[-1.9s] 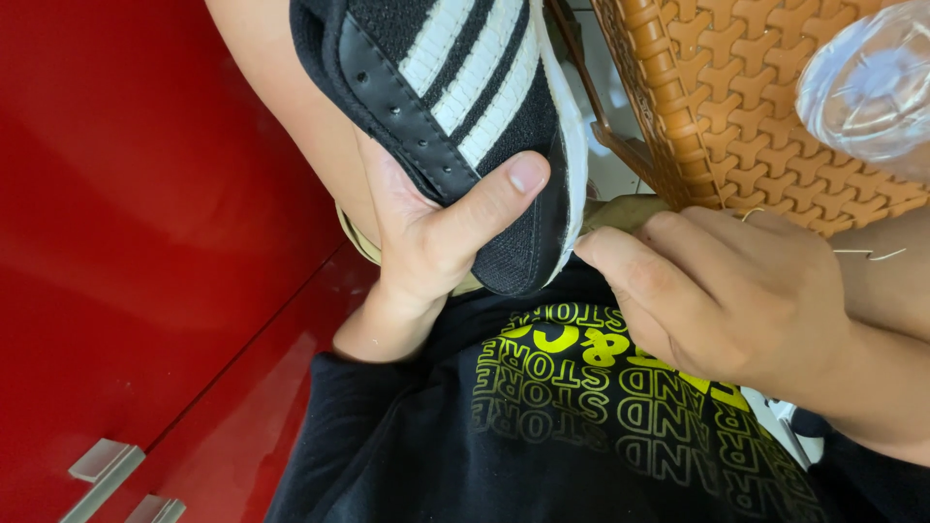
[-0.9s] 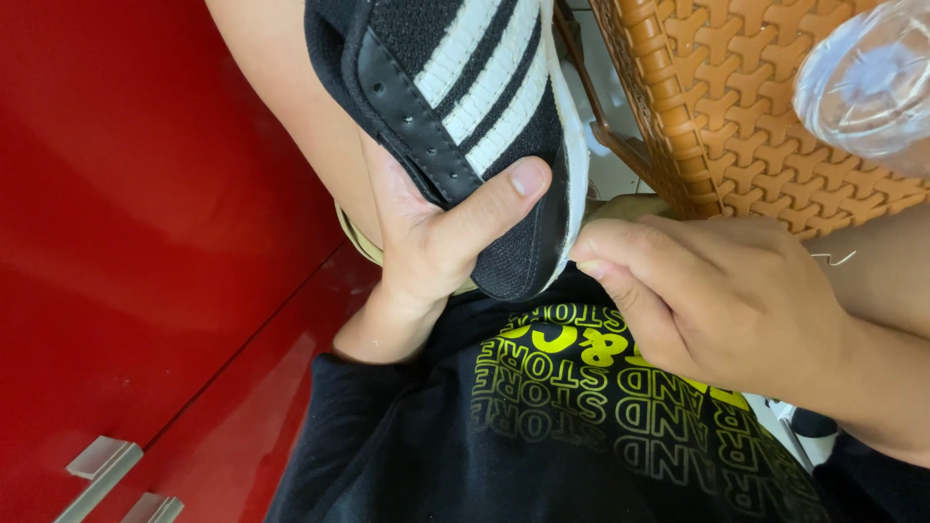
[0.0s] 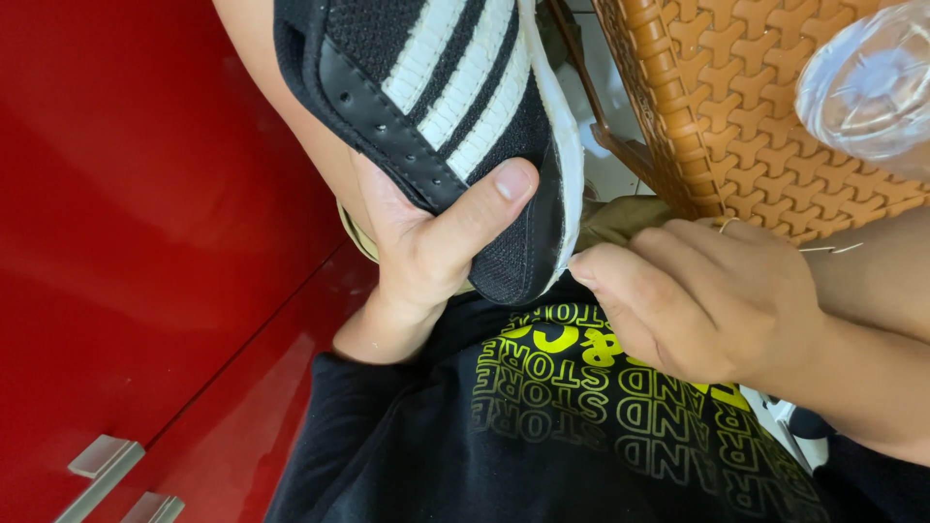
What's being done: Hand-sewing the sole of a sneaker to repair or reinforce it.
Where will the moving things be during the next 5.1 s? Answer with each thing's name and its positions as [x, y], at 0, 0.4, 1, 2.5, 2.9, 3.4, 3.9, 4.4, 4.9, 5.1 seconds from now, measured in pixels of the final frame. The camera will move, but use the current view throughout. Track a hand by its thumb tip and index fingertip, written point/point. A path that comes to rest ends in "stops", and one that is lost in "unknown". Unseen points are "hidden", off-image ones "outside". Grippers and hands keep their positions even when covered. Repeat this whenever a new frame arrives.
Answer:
black sneaker with white stripes: [443, 96] [416, 98] [399, 85] [434, 144] [460, 161] [500, 164] [528, 196] [669, 268] [706, 321] [672, 394]
thin metal hook tool: [708, 259] [703, 272] [680, 253] [653, 298] [666, 314] [665, 334] [708, 337] hidden hidden hidden
left hand: [515, 171]/[433, 57] [497, 174]/[380, 54] [486, 164]/[365, 45] [502, 191]/[389, 103] [514, 209]/[438, 118] [526, 194]/[489, 131] [541, 228]/[529, 169] [633, 318]/[647, 219] [655, 427]/[714, 305] [505, 500]/[556, 456]
right hand: [610, 264]/[589, 253] [595, 307]/[578, 267] [597, 247]/[579, 243] [578, 300]/[585, 295] [606, 312]/[616, 293] [602, 299]/[603, 289] [651, 281]/[661, 298] [830, 320]/[818, 262] [808, 418]/[801, 420] [761, 456]/[771, 443]

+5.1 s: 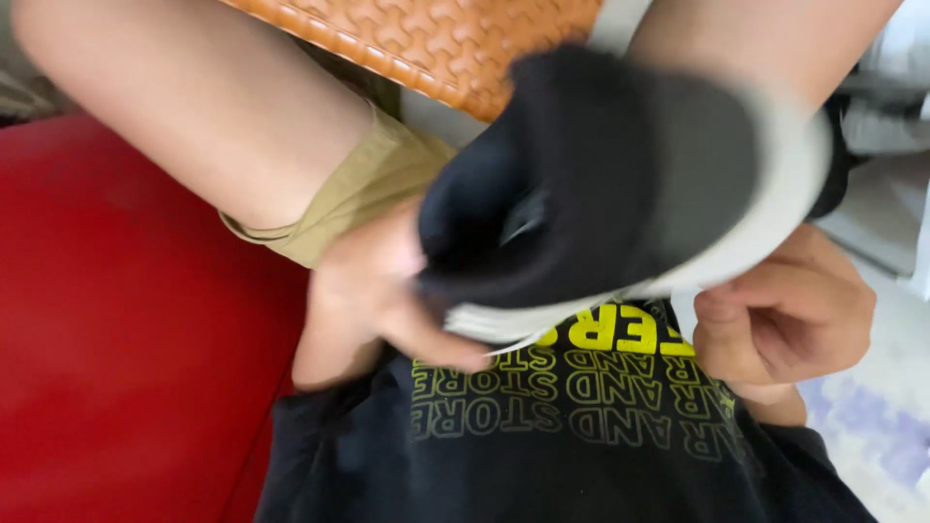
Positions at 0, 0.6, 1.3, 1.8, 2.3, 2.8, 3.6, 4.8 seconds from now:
black sneaker with white stripes: [610, 203] [208, 146] [78, 155] [176, 138] [158, 143] [148, 134] [163, 133] [202, 145]
thin metal hook tool: hidden hidden [556, 274] [565, 277] [573, 270] [576, 257] [567, 255] [591, 250]
left hand: [445, 397]/[499, 319] [283, 266]/[267, 122] [339, 262]/[130, 149] [389, 242]/[190, 128] [401, 243]/[170, 127] [396, 228]/[161, 119] [399, 226]/[165, 122] [411, 242]/[192, 136]
right hand: [707, 288]/[712, 268] outside/[665, 23] [476, 277]/[469, 277] [493, 245]/[485, 254] [509, 232]/[499, 251] [505, 213]/[498, 220] [529, 206]/[480, 226] [515, 225]/[497, 215]

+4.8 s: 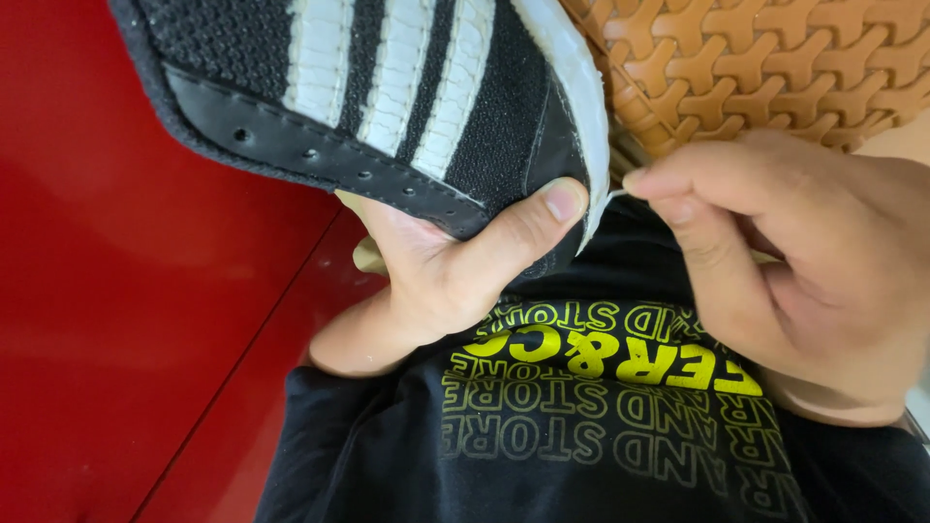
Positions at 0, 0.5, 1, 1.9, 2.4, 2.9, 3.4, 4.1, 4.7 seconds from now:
black sneaker with white stripes: [395, 80] [401, 78] [404, 77] [404, 83] [395, 80] [398, 80] [397, 80] [410, 89] [430, 94]
thin metal hook tool: [741, 211] [729, 207] [731, 211] [720, 212] [739, 216] [725, 209] [721, 207] [713, 214] [709, 224]
left hand: [556, 193]/[383, 74] [557, 190]/[392, 69] [559, 189]/[399, 73] [555, 194]/[398, 83] [553, 195]/[380, 77] [554, 192]/[383, 77] [553, 194]/[389, 79] [554, 210]/[392, 81] [557, 219]/[401, 93]
right hand: [658, 186]/[640, 176] [672, 160]/[650, 173] [685, 158]/[651, 178] [662, 172]/[627, 180] [671, 178]/[653, 181] [687, 148]/[638, 176] [668, 162]/[627, 176] [655, 183]/[622, 184] [658, 198]/[622, 205]

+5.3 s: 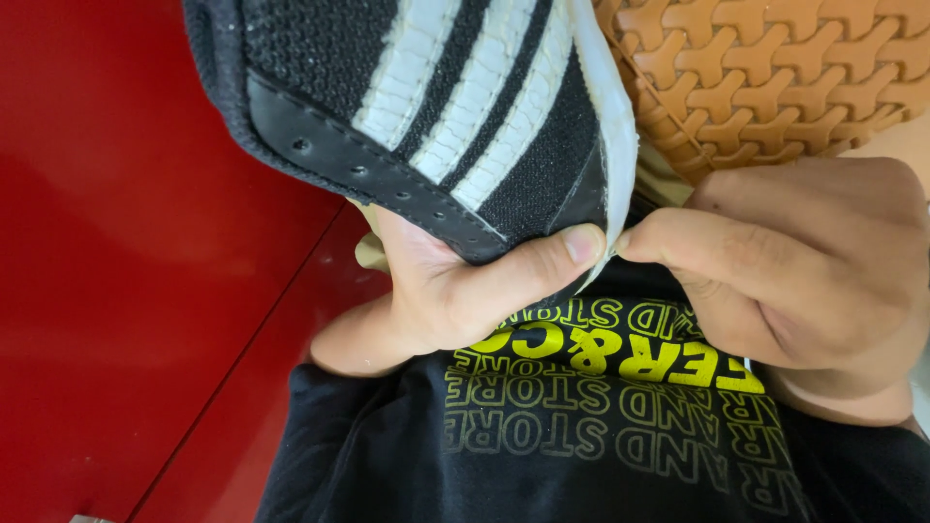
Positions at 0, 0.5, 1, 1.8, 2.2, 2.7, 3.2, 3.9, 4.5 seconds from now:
black sneaker with white stripes: [450, 102] [426, 76] [307, 141] [239, 91] [241, 60] [248, 22] outside outside outside
thin metal hook tool: [727, 253] [743, 242] [702, 277] [775, 310] [787, 296] [718, 247] [766, 242] [816, 200] [777, 116]
left hand: [575, 243]/[453, 104] [566, 224]/[426, 72] [547, 259]/[514, 188] [516, 267]/[316, 116] [504, 238]/[268, 80] [483, 220]/[348, 48] [483, 195]/[425, 13] [391, 239]/[524, 42] [322, 198]/[489, 93]
right hand: [680, 189]/[636, 230] [644, 233]/[645, 215] [605, 245]/[600, 238] [587, 317]/[586, 281] [604, 326]/[634, 285] [539, 327]/[611, 120] [677, 245]/[673, 209] [688, 223]/[678, 151] [664, 95]/[611, 106]

